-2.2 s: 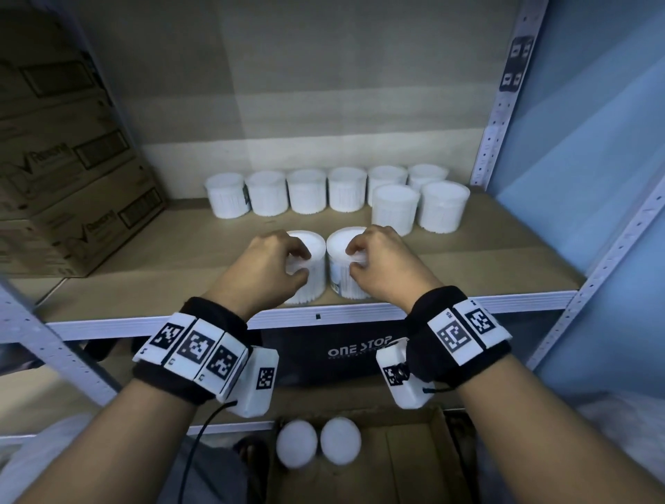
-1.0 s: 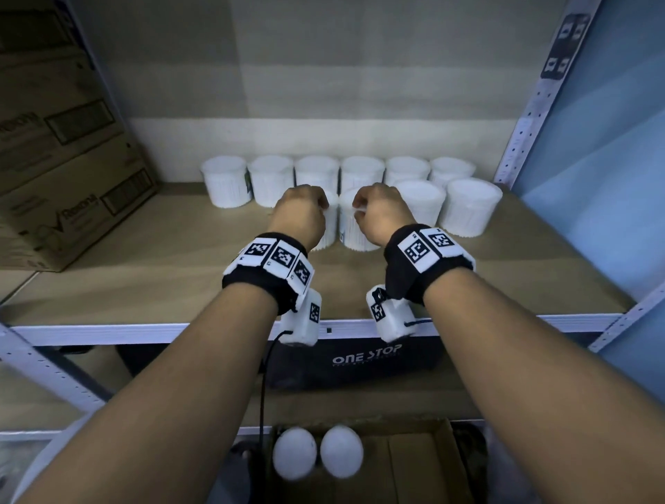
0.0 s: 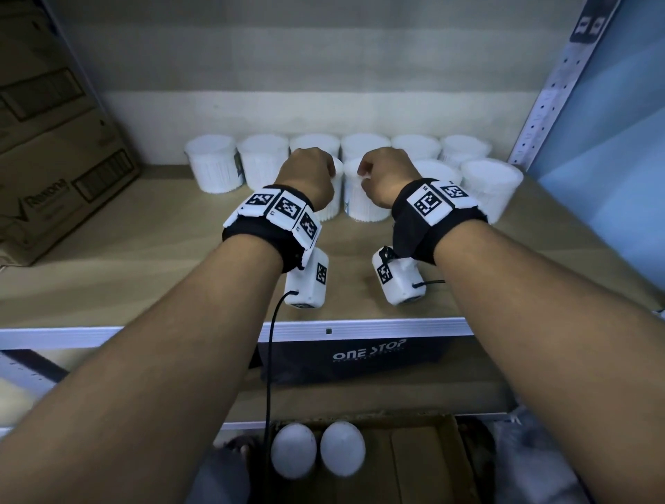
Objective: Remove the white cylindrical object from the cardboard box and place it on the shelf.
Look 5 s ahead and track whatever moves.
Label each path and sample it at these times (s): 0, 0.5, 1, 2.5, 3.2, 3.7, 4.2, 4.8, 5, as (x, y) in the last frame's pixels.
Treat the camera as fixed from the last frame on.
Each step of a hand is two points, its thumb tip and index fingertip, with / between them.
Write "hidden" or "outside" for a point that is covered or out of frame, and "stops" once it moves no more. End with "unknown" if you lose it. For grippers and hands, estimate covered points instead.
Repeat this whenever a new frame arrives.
white cylindrical tub: (331, 191) (318, 184) stops
white cylindrical tub: (293, 450) (293, 450) (293, 450) (304, 449) (297, 445) (272, 441) (202, 447) (181, 305) (188, 300)
white cylindrical tub: (342, 448) (342, 448) (342, 448) (335, 446) (329, 435) (315, 427) (285, 425) (262, 288) (267, 282)
left hand: (316, 176)/(331, 168) (317, 218)/(316, 193) (319, 352)/(326, 340) (318, 468)/(305, 438) (303, 474)/(290, 412) (283, 464)/(270, 394) (217, 458)/(219, 357) (209, 303)/(189, 248) (215, 298)/(200, 253)
right hand: (370, 175)/(362, 166) (383, 244)/(382, 217) (375, 340)/(374, 347) (325, 476)/(335, 422) (321, 460)/(330, 406) (310, 462)/(310, 398) (274, 469)/(268, 366) (242, 307)/(260, 251) (247, 297)/(266, 247)

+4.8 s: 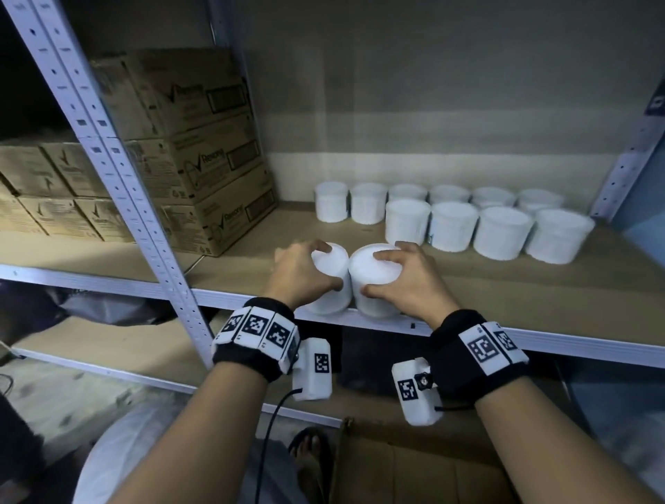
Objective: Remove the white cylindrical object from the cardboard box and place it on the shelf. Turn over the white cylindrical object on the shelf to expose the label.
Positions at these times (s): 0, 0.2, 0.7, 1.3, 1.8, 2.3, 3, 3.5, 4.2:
white cylindrical tub: (329, 279) (332, 279) (330, 276) (333, 252) (331, 231) (330, 222) (334, 221) (315, 219) (315, 219)
white cylindrical tub: (375, 279) (376, 277) (374, 279) (364, 250) (359, 226) (357, 219) (358, 212) (385, 207) (385, 207)
left hand: (342, 282)/(331, 249) (344, 282)/(334, 254) (328, 277)/(332, 261) (320, 246)/(334, 238) (321, 220)/(332, 216) (322, 212)/(333, 209) (334, 209)/(335, 205) (420, 178)/(418, 172) (522, 214)/(510, 202)
right hand: (362, 288)/(374, 256) (363, 284)/(375, 256) (381, 269)/(378, 259) (377, 245)/(368, 247) (366, 220)/(359, 221) (367, 213)/(359, 215) (362, 208)/(358, 214) (478, 174)/(471, 179) (561, 207)/(574, 202)

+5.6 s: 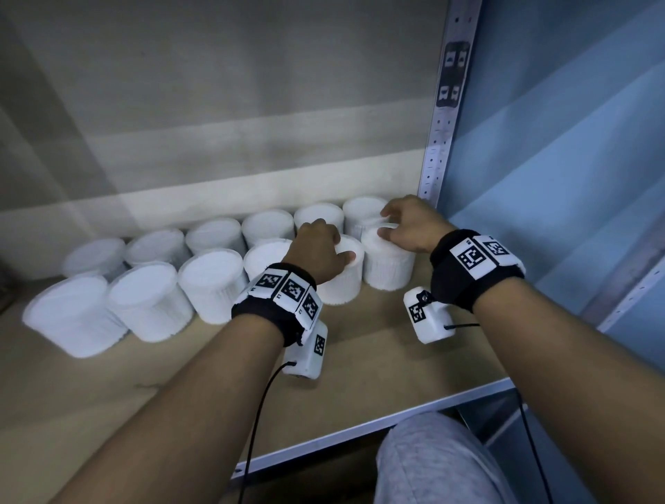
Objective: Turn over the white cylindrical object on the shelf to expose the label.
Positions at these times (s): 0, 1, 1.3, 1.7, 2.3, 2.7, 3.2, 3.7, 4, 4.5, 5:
right hand: (375, 237)/(380, 221) (375, 234)/(387, 219) (373, 239)/(393, 225) (382, 249)/(373, 232) (373, 242)/(388, 224) (380, 237)/(382, 226) (367, 240)/(392, 222) (364, 238)/(393, 223) (363, 244)/(381, 223) (385, 249)/(373, 226) (386, 249)/(375, 224)

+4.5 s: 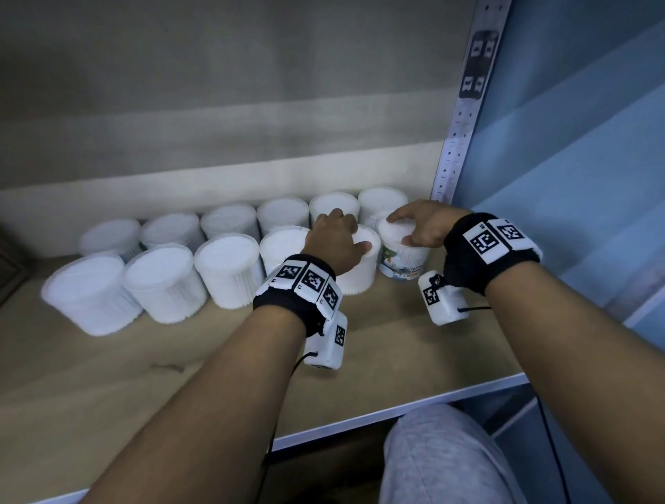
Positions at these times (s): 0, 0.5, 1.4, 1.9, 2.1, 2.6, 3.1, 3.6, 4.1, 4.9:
white cylindrical tub: (359, 262) (361, 261) (359, 261) (356, 260) (360, 258) (359, 257) (358, 256) (360, 260) (377, 307) (405, 356)
white cylindrical tub: (402, 249) (404, 249) (406, 250) (407, 250) (407, 249) (408, 250) (410, 250) (411, 253) (445, 298) (481, 353)
left hand: (367, 241)/(352, 228) (368, 243)/(357, 228) (373, 239)/(350, 224) (364, 241)/(367, 226) (370, 231)/(352, 217) (365, 242)/(356, 220) (369, 239)/(347, 222) (364, 244)/(358, 221) (390, 292)/(383, 262) (418, 349)/(410, 309)
right hand: (402, 241)/(390, 217) (402, 240)/(392, 216) (402, 242)/(391, 217) (402, 241)/(392, 216) (402, 241)/(392, 217) (403, 241)/(392, 216) (402, 241)/(391, 215) (402, 243)/(393, 216) (435, 289)/(414, 257) (468, 337)/(436, 296)

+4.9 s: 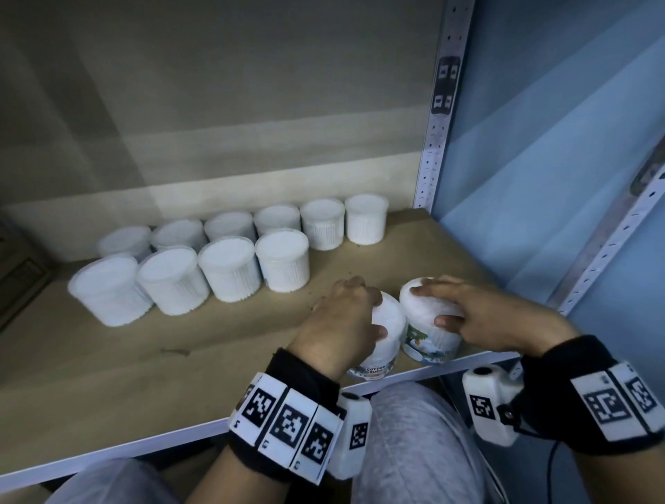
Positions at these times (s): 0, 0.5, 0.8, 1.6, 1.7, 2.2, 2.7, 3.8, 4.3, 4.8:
white cylindrical tub: (284, 260) (284, 260) (284, 260) (269, 265) stops
white cylindrical tub: (380, 337) (377, 332) (357, 341) stops
white cylindrical tub: (430, 322) (428, 318) (414, 297) (414, 297) (414, 297) hidden hidden hidden hidden hidden
left hand: (386, 326)/(382, 294) (381, 313)/(382, 289) (316, 258)/(325, 233) (237, 246)/(232, 234) (238, 249)/(232, 238) (239, 252)/(233, 240) stops
right hand: (431, 317)/(405, 283) (429, 315)/(405, 282) (381, 259)/(377, 236) (261, 251)/(275, 239) (260, 252)/(275, 240) (267, 251)/(277, 234) (267, 249)/(278, 231) (269, 247)/(275, 233) (275, 254)/(277, 233) (266, 250)/(287, 234)

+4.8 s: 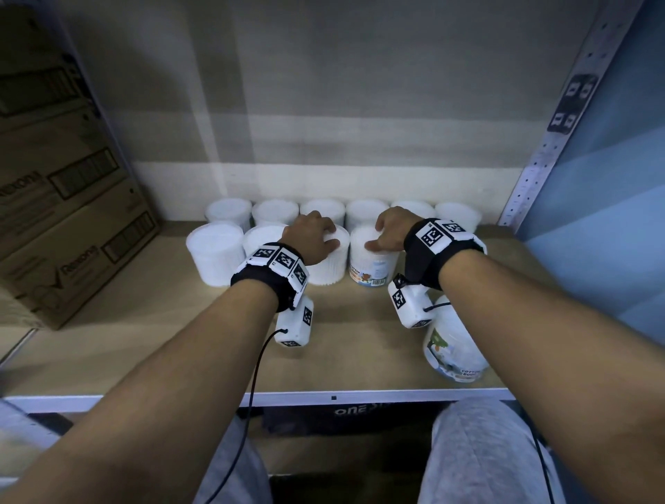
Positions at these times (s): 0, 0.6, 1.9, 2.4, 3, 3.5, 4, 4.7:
left hand: (337, 241)/(331, 229) (336, 241)/(330, 230) (325, 230)/(332, 221) (339, 241)/(329, 228) (340, 237)/(323, 225) (332, 232)/(330, 221) (340, 237)/(321, 223) (337, 241)/(331, 225)
right hand: (364, 241)/(382, 229) (366, 242)/(378, 223) (379, 246)/(368, 227) stops

